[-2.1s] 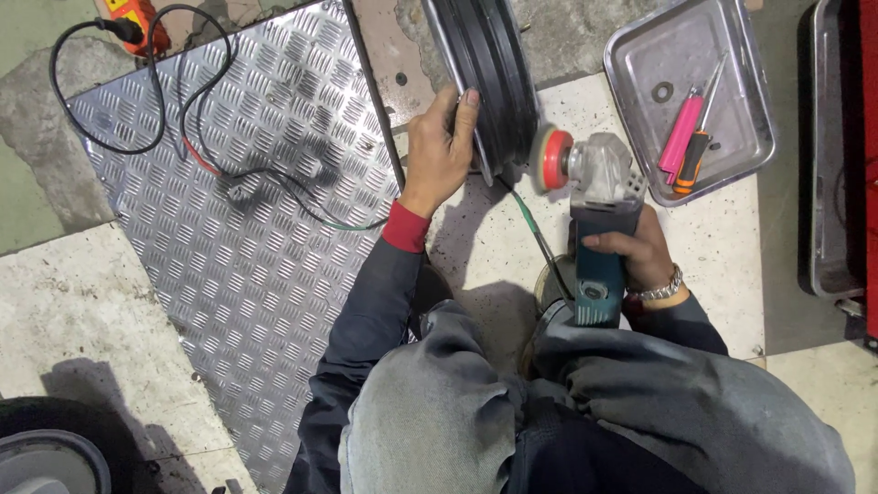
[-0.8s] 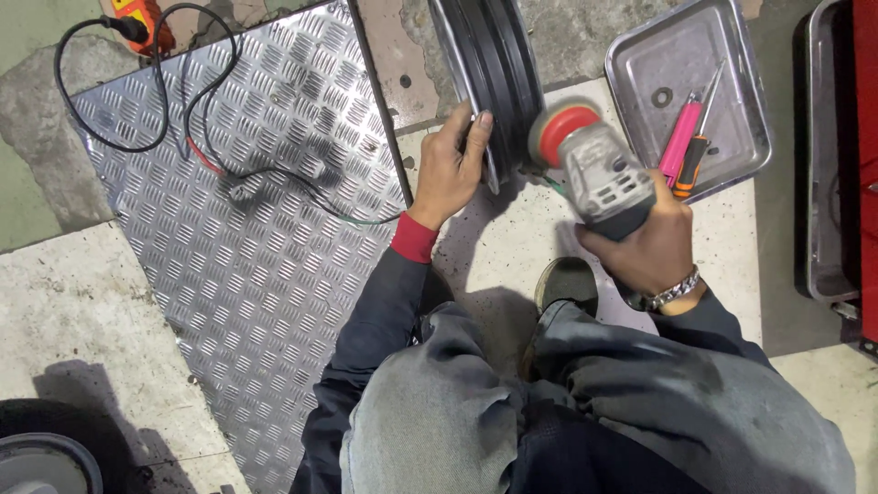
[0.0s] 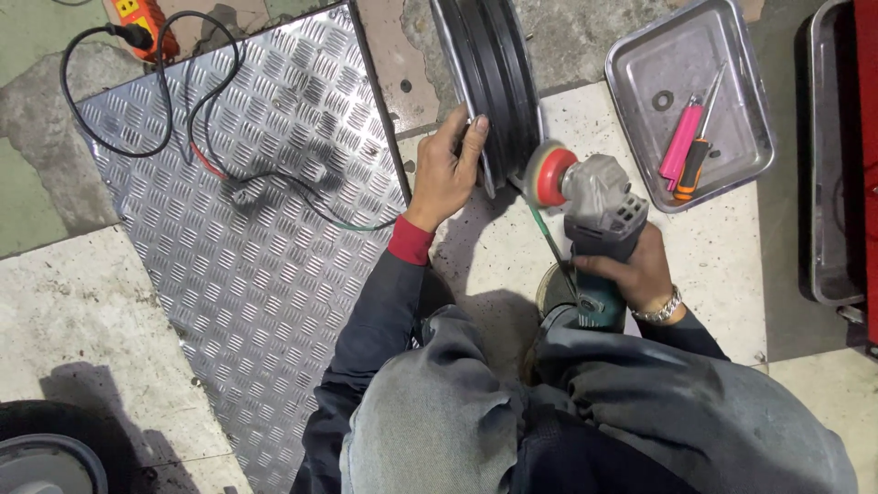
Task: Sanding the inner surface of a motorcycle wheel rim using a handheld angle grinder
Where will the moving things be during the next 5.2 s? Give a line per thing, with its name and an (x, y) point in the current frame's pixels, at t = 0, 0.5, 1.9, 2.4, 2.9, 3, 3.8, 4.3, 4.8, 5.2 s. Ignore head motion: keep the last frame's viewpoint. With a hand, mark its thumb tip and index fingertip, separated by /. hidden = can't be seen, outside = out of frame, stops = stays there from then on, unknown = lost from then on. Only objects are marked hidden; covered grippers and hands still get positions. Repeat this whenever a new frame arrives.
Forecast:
black wheel rim: (490, 85) (490, 96) (498, 115) (497, 112) (500, 113) (503, 119) (500, 65) (493, 48) (494, 35) (490, 38)
teal angle grinder with red pad: (601, 231) (603, 231) (637, 223) (627, 227) (622, 224) (625, 221) (627, 252) (702, 207) (607, 192) (576, 185)
left hand: (479, 124)/(484, 103) (483, 153)/(489, 138) (496, 196)/(492, 182) (498, 206)/(494, 182) (497, 206)/(501, 182) (503, 215)/(502, 197) (494, 90)/(476, 104) (481, 56)/(478, 68) (463, 19)/(442, 31) (467, 18)/(450, 24)
right hand: (575, 261)/(586, 220) (580, 260)/(585, 214) (607, 259)/(650, 193) (600, 266)/(620, 220) (598, 262)/(616, 214) (598, 258)/(618, 211) (595, 283)/(631, 242) (681, 267)/(708, 186) (583, 233)/(617, 197) (561, 226)/(596, 180)

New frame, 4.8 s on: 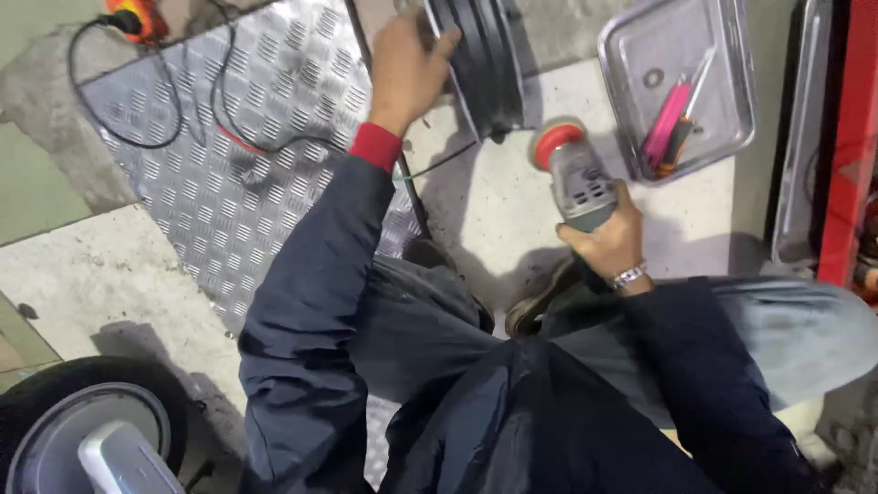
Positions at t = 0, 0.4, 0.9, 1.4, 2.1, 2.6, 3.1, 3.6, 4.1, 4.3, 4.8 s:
black wheel rim: (483, 48) (478, 58) (477, 58) (495, 59) (476, 60) (474, 62) (474, 61) (466, 71) (467, 75) (467, 78) (476, 81)
teal angle grinder with red pad: (583, 192) (556, 187) (552, 181) (556, 188) (559, 185) (559, 199) (561, 204) (575, 182) (588, 176) (581, 174) (637, 174)
left hand: (454, 33)/(434, 44) (456, 40)/(441, 44) (470, 70)/(461, 72) (481, 90)/(474, 91) (455, 96)/(461, 86) (461, 91)/(452, 97) (469, 84)/(438, 103) (472, 124)/(457, 137) (472, 131)/(455, 142) (473, 137)/(459, 145) (476, 53)/(459, 60)
right hand: (560, 228)/(592, 195) (540, 223)/(574, 181) (539, 222)/(578, 176) (541, 227)/(578, 186) (536, 224)/(559, 183) (542, 241)/(577, 195) (551, 242)/(590, 194) (555, 226)/(598, 172) (565, 221)/(608, 164) (555, 216)/(594, 160) (601, 213)/(640, 176)

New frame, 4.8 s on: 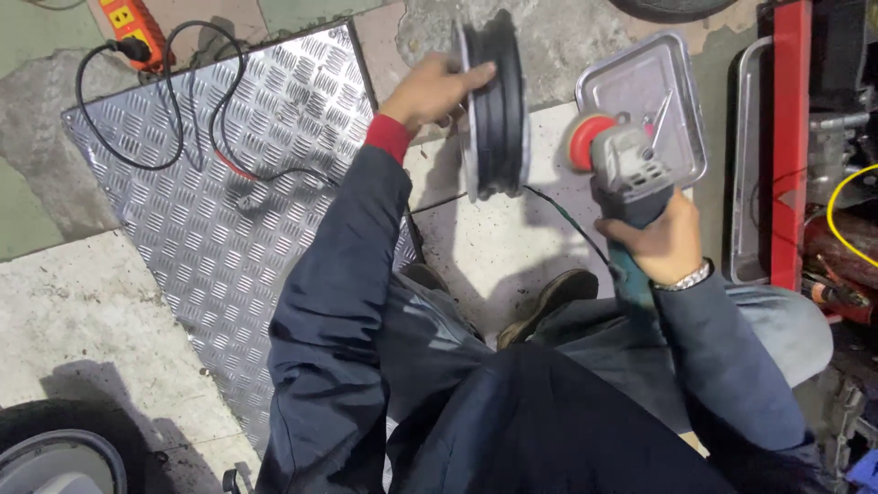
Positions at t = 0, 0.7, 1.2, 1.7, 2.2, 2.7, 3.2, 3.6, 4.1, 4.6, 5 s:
black wheel rim: (491, 107) (488, 85) (487, 91) (491, 95) (492, 95) (491, 97) (491, 97) (493, 106) (491, 106) (493, 113) (493, 87)
teal angle grinder with red pad: (631, 189) (565, 206) (562, 202) (568, 187) (570, 188) (569, 193) (575, 192) (577, 179) (576, 194) (601, 183) (582, 195)
left hand: (495, 82)/(475, 90) (475, 83)/(461, 94) (479, 110)/(469, 116) (478, 116)/(474, 121) (478, 131)/(474, 134) (483, 133)/(474, 138) (482, 137)/(471, 140) (484, 165)/(471, 171) (480, 156)/(464, 163) (490, 123)/(470, 131) (478, 78)/(474, 90)
right hand: (602, 225)/(633, 192) (555, 245)/(585, 202) (551, 243)/(581, 198) (551, 228)/(585, 188) (554, 232)/(585, 186) (553, 237)/(584, 187) (554, 230)/(582, 183) (558, 220)/(596, 180) (562, 235)/(599, 186) (578, 222)/(614, 178) (566, 237)/(605, 194)

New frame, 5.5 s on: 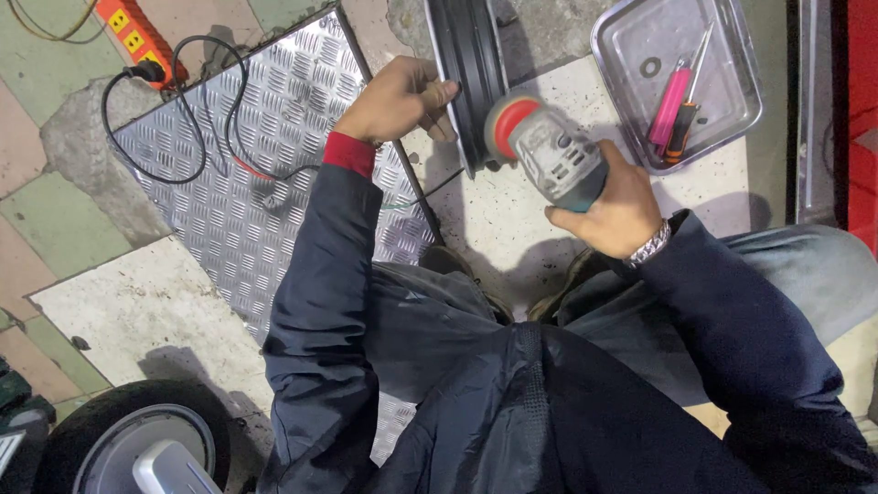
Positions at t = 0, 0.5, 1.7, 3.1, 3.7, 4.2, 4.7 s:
black wheel rim: (471, 75) (472, 82) (480, 94) (487, 91) (495, 67) stops
teal angle grinder with red pad: (561, 163) (561, 169) (561, 197) (603, 164) (671, 177) (683, 170) (671, 155)
left hand: (457, 89)/(449, 104) (460, 106)/(440, 118) (465, 157)/(454, 154) (459, 133)/(447, 138) (470, 32)/(448, 26) (658, 307)/(642, 245) (611, 247)/(625, 183)
right hand: (552, 211)/(588, 162) (553, 217)/(586, 165) (564, 247)/(588, 197) (576, 208)/(618, 155) (658, 163)/(664, 158) (661, 143)/(667, 149) (658, 134)/(659, 142)

